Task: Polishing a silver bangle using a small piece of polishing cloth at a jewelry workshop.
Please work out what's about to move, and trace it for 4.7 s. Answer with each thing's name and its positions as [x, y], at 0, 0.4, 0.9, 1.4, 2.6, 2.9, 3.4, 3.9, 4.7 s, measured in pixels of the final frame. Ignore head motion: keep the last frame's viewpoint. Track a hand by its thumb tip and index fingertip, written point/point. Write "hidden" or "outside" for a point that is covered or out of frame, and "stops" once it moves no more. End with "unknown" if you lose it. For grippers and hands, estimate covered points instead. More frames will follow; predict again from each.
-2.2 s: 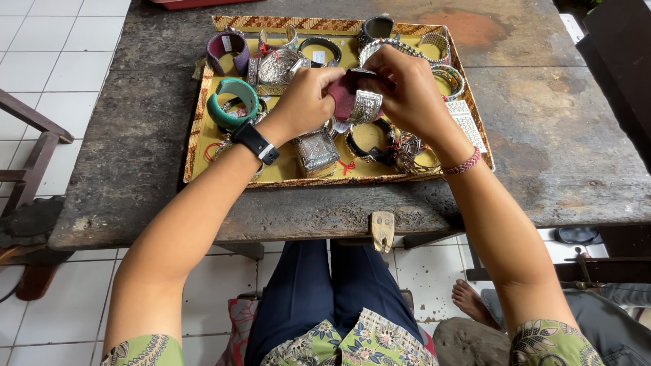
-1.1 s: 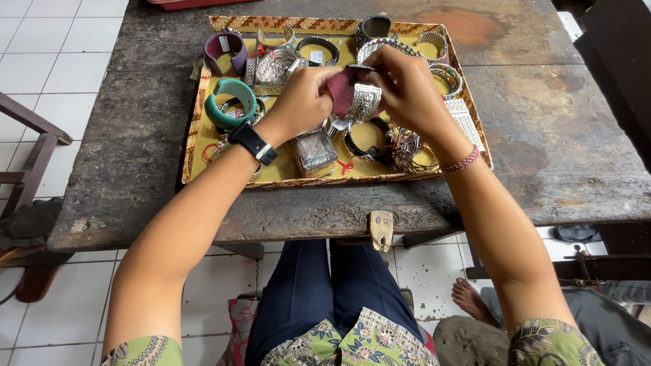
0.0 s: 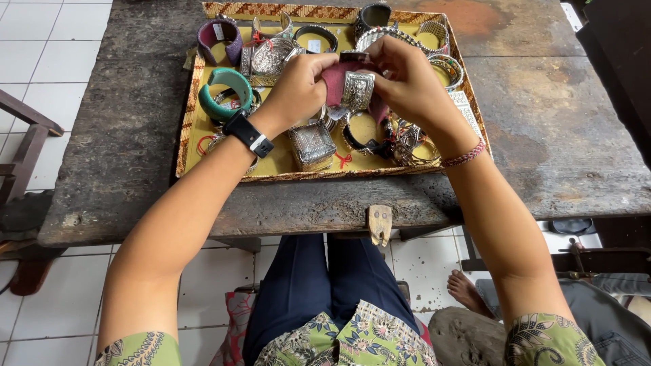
wide engraved silver cuff bangle: [356, 83] [360, 85] [360, 87] [361, 87] [360, 86] [359, 87] [362, 84] [368, 95] [359, 120]
maroon polishing cloth: [338, 81] [339, 78] [339, 83] [341, 85] [342, 86] [340, 85] [344, 82] [355, 91] [342, 116]
left hand: [332, 76]/[350, 84] [336, 79]/[347, 91] [334, 75]/[352, 64] [344, 72]/[348, 86] [344, 77]/[350, 88] [335, 77]/[345, 88] [340, 74]/[352, 81] [348, 84]/[356, 68] [339, 107]/[343, 105]
right hand: [371, 78]/[371, 69] [376, 64]/[374, 73] [367, 68]/[374, 76] [359, 74]/[367, 72] [360, 70]/[374, 82] [357, 80]/[368, 76] [359, 80]/[367, 67] [369, 78]/[371, 67] [360, 97]/[361, 100]

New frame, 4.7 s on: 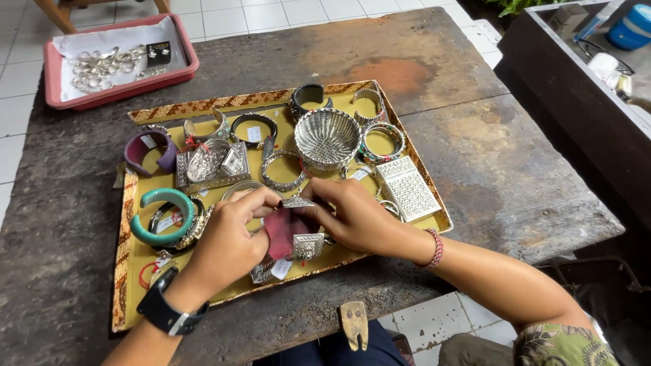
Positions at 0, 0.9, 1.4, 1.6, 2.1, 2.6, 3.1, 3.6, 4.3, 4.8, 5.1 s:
wide engraved silver cuff bangle: [304, 230] [303, 231] [297, 211] [296, 213] [297, 216] [303, 214] [304, 209] [304, 214] [308, 213] [310, 210] [304, 213]
maroon polishing cloth: [285, 231] [281, 231] [275, 203] [270, 207] [270, 212] [275, 218] [277, 209] [277, 215] [280, 216] [284, 220] [279, 218]
left hand: [281, 219]/[285, 216] [278, 213]/[282, 210] [301, 242]/[288, 173] [300, 243]/[287, 182] [307, 250]/[280, 216] [307, 250]/[279, 207] [309, 244]/[278, 185] [308, 250]/[278, 211] [306, 248]/[280, 189] [311, 241]/[282, 180] [307, 254]/[278, 185]
right hand: [300, 208]/[302, 209] [296, 217]/[298, 208] [304, 190]/[327, 205] [309, 199]/[326, 209] [313, 197]/[318, 203] [317, 202]/[318, 209] [303, 211]/[299, 187] [330, 199]/[313, 194] [304, 219]/[309, 205] [301, 220]/[304, 215] [298, 214]/[300, 224]

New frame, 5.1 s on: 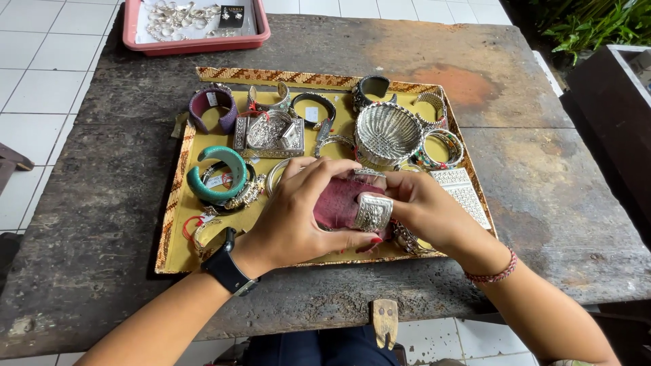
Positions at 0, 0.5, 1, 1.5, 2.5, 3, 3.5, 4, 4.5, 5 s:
wide engraved silver cuff bangle: [371, 203] [359, 202] [371, 199] [374, 200] [367, 191] [356, 222] [339, 210] [355, 223] [363, 222] [353, 212]
maroon polishing cloth: [340, 202] [331, 204] [342, 193] [346, 195] [338, 198] [373, 193] [379, 218] [381, 202] [389, 208] [377, 213]
left hand: [373, 244]/[357, 169] [372, 226]/[345, 212] [375, 234]/[358, 166] [373, 236]/[365, 166] [350, 187]/[354, 141] [340, 190]/[364, 184] [333, 183]/[344, 185] [334, 198]/[333, 219] [344, 205]/[339, 225] [341, 186]/[369, 167]
right hand: [361, 202]/[358, 213] [377, 186]/[384, 192] [366, 204]/[370, 189] [369, 187]/[377, 194] [373, 201]/[370, 195] [370, 191]/[368, 187] [378, 202]/[372, 202] [365, 195]/[366, 183] [376, 193]/[371, 191] [373, 189]/[374, 192]

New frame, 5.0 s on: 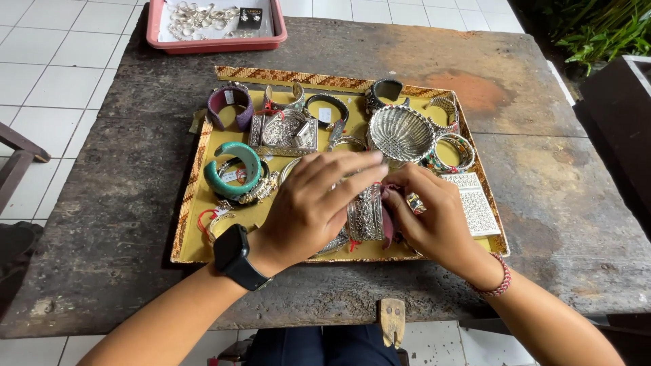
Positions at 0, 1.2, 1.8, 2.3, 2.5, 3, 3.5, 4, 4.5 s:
wide engraved silver cuff bangle: [365, 211] [368, 218] [371, 221] [373, 225] [371, 223] [371, 228] [368, 225] [371, 225] [371, 220]
maroon polishing cloth: [389, 213] [391, 205] [391, 209] [394, 206] [393, 203] hidden hidden hidden [351, 242]
left hand: [354, 185]/[383, 168] [352, 190]/[375, 186] [358, 193]/[374, 191] [365, 197]/[375, 196] [360, 195]/[374, 194] [374, 204]/[379, 200] [368, 199]/[373, 196] [371, 197]/[383, 198] [367, 192]/[378, 192]
right hand: [385, 190]/[386, 193] [379, 201]/[376, 196] [383, 202]/[380, 205] [385, 204]/[380, 201] [381, 202]/[382, 201] [384, 214]/[378, 204] [375, 205]/[378, 202] [381, 214]/[376, 199] [374, 223]/[372, 193]

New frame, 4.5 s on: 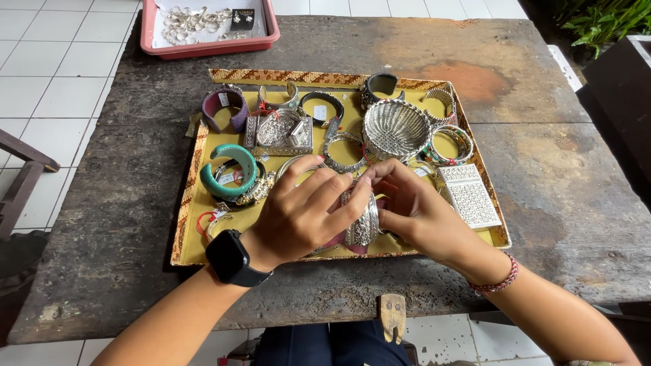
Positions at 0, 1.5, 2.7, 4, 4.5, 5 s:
wide engraved silver cuff bangle: [362, 218] [351, 200] [372, 214] [388, 207] [388, 218] [383, 210]
maroon polishing cloth: [344, 240] [400, 203] [366, 212] [380, 206] [382, 212] [382, 202]
left hand: [356, 189]/[367, 189] [342, 190]/[362, 193] [350, 197]/[341, 228] [365, 194]/[374, 221] [363, 205]/[374, 219] [362, 193]/[381, 210]
right hand: [367, 220]/[363, 189] [408, 173]/[394, 170] [371, 200]/[368, 195] [384, 184]/[381, 182] [371, 200]/[385, 187] [394, 181]/[383, 176]

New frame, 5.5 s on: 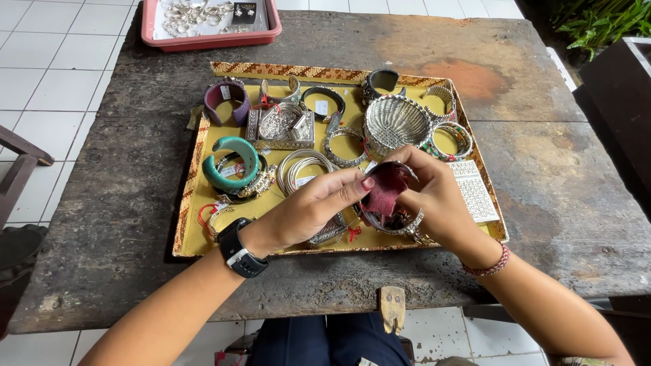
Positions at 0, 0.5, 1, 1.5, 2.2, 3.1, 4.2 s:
maroon polishing cloth: [386, 192] [386, 187] [381, 189] [389, 179] [393, 182] [398, 189] [386, 188]
left hand: [368, 180]/[389, 196] [360, 175]/[390, 185] [360, 177]/[391, 184] [356, 173]/[386, 178] [369, 180]/[388, 192] [371, 191]/[381, 205] [361, 180]/[390, 194]
right hand: [376, 185]/[383, 175] [385, 170]/[382, 176] [375, 180]/[382, 172] [404, 175]/[402, 155] [401, 182]/[403, 159] [395, 175]/[406, 179] [402, 169]/[402, 166]

